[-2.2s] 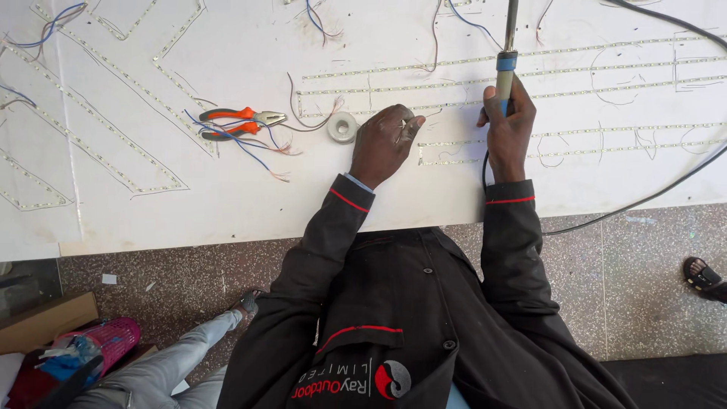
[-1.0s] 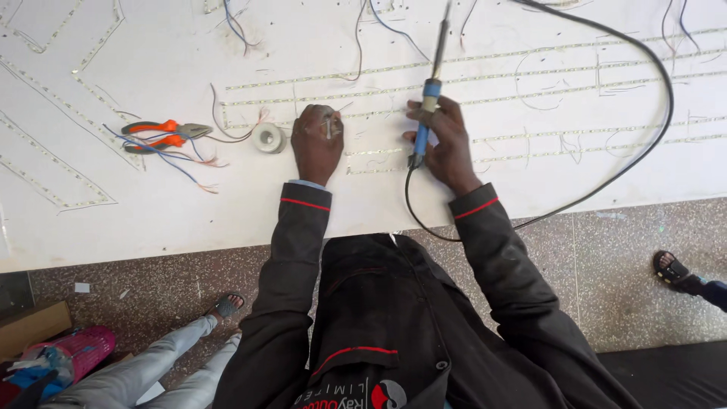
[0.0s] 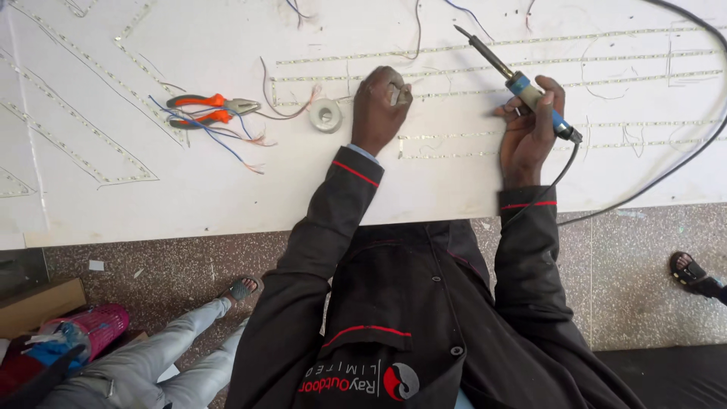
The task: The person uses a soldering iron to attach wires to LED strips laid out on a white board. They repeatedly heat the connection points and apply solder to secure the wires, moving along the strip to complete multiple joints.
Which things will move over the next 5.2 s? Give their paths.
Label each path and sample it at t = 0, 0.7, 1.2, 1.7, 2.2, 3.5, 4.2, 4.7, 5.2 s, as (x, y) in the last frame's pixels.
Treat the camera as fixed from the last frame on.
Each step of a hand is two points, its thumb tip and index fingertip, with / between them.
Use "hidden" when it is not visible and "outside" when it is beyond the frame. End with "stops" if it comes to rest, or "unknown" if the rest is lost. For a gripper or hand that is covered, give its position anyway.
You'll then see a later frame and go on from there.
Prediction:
blue soldering iron: (519, 84) (503, 104) (481, 116) stops
right hand: (548, 96)/(538, 83) (520, 112)/(522, 105) (490, 123)/(495, 117) stops

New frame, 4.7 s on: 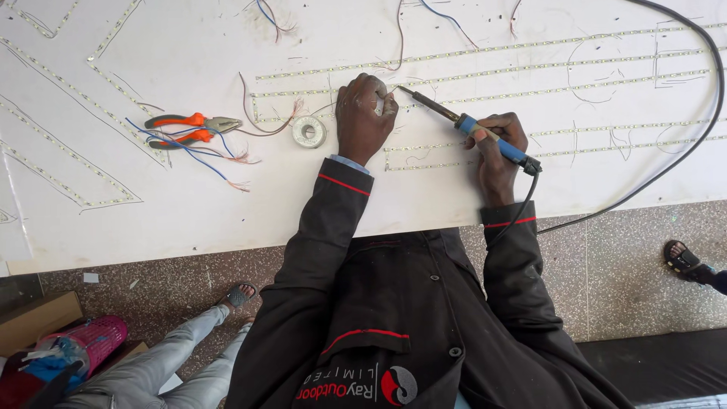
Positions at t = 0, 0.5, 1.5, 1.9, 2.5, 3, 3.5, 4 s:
blue soldering iron: (467, 124) (467, 125) (468, 124) (491, 102) (493, 72) (485, 70) stops
left hand: (387, 94)/(382, 99) (386, 99)/(382, 101) (388, 95)/(383, 98) (377, 94)/(381, 93) (378, 80)/(378, 83) stops
right hand: (479, 131)/(481, 126) (478, 131)/(484, 128) (479, 129)/(484, 128) (500, 124)/(505, 106) (521, 53)/(515, 69) (513, 47)/(508, 65) stops

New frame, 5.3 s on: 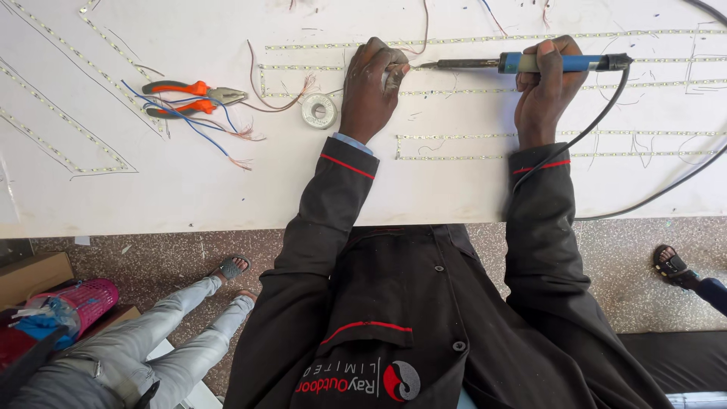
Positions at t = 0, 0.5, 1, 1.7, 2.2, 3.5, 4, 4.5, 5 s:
blue soldering iron: (511, 62) (560, 46) (563, 55) (534, 75) (535, 79) (501, 98) stops
solder wire strand: (409, 67) (405, 66) (382, 87) stops
brown wire: (275, 110) (275, 110) hidden hidden hidden (411, 82) (411, 81) (413, 74) (412, 73)
left hand: (404, 63)/(401, 66) (400, 64)/(400, 66) (304, 67)/(299, 58) (330, 48)/(357, 36) (421, 64)/(425, 66) (403, 76)/(408, 77) stops
right hand: (545, 43)/(539, 62) (589, 41)/(587, 56) (600, 65)/(585, 63) (568, 81)/(553, 79) (567, 91)/(551, 88) (528, 99)/(518, 100) stops

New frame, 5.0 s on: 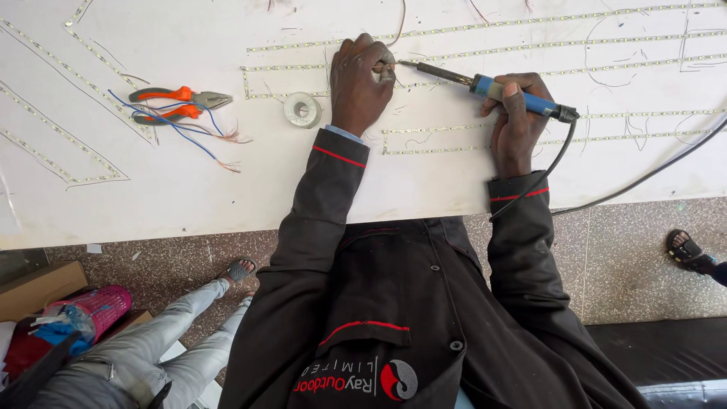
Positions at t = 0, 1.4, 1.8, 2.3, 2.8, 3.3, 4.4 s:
blue soldering iron: (483, 85) (495, 82) (492, 82) (494, 82) (494, 83) (498, 80) (460, 85)
brown wire: (393, 66) (399, 62) (398, 64) (393, 63) (347, 53) (361, 70) (361, 70)
blue wire: (175, 127) (175, 127) (175, 127) (175, 127) (175, 127) (175, 127) (216, 152)
left hand: (383, 71)/(389, 69) (375, 74)/(385, 69) (377, 71)/(385, 69) (377, 70)/(381, 70) (310, 66)/(319, 60) (257, 39)/(259, 48) (194, 114)/(211, 107)
right hand: (510, 85)/(499, 86) (528, 82)/(512, 88) (525, 82)/(509, 87) (528, 81)/(513, 85) (526, 83)/(511, 87) (535, 82)/(515, 83) (492, 82)/(475, 84)

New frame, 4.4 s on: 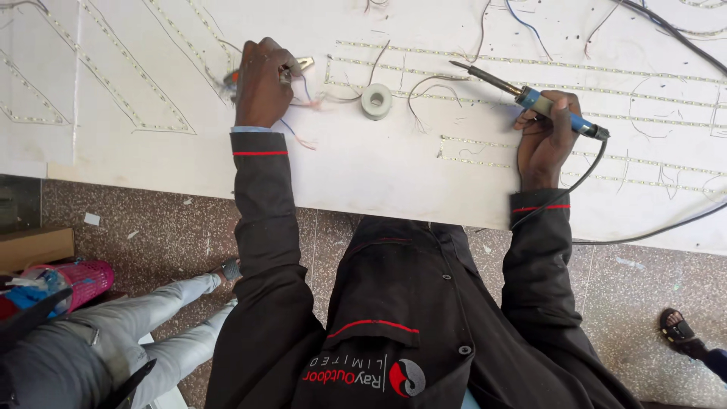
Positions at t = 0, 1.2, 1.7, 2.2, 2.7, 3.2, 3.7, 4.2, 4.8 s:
blue soldering iron: (529, 99) (550, 94) (590, 97) (573, 106) (573, 108) (568, 103) (572, 103) (568, 106) (546, 110)
brown wire: (420, 82) (420, 82) (420, 82) (420, 82) (420, 82) (420, 82) (457, 74) (475, 75) (478, 71)
brown wire: (371, 74) (371, 74) (414, 70) (459, 65) (483, 68) (447, 69) (461, 52) (467, 52) (474, 51)
blue wire: (284, 123) (389, 87) hidden hidden hidden hidden (402, 49) stops
left hand: (276, 82)/(296, 78) (379, 53)/(383, 49) (461, 87)/(482, 84) (432, 69)/(446, 70) (447, 80)/(466, 79) (402, 22)/(412, 4) (430, 79)/(439, 86) (445, 71)/(467, 74) (454, 67)/(457, 71)
right hand: (562, 99)/(542, 101) (587, 102)/(564, 101) (623, 111)/(596, 95) (609, 115)/(584, 111) (609, 116)/(584, 116) (604, 112)/(581, 115) (606, 115)/(582, 114) (603, 113)/(577, 116) (575, 110)/(560, 117)

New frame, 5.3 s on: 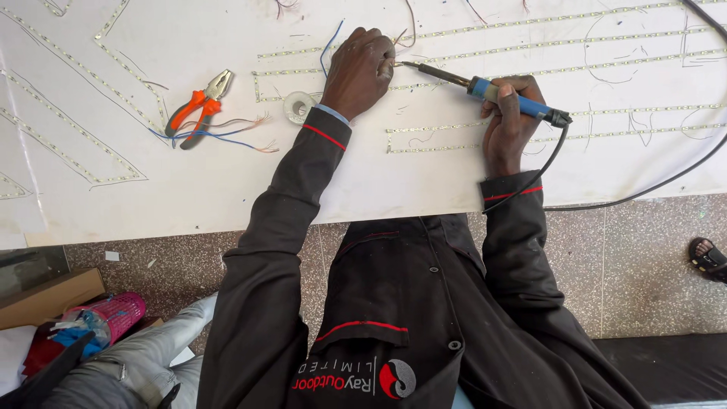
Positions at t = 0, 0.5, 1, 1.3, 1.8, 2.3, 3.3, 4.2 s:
brown wire: (395, 65) (398, 62) (398, 63) (397, 64) (367, 70) (367, 70) (394, 70) (393, 69)
brown wire: (399, 39) (400, 38) (401, 39) (401, 39) (387, 39) (355, 46) hidden hidden
blue wire: (325, 51) (325, 51) (325, 51) (325, 51) (329, 37) (334, 23) hidden hidden
left hand: (383, 60)/(385, 62) (385, 62)/(387, 63) (385, 61)/(385, 64) (380, 65)/(384, 67) (365, 56)/(369, 57) (335, 26)/(329, 20) (380, 63)/(388, 65) (379, 63)/(387, 66)
right hand: (505, 84)/(498, 92) (505, 86)/(498, 93) (504, 86)/(495, 92) (505, 86)/(496, 91) (518, 84)/(504, 92) (521, 84)/(507, 90) (517, 86)/(504, 93) (504, 88)/(496, 94)

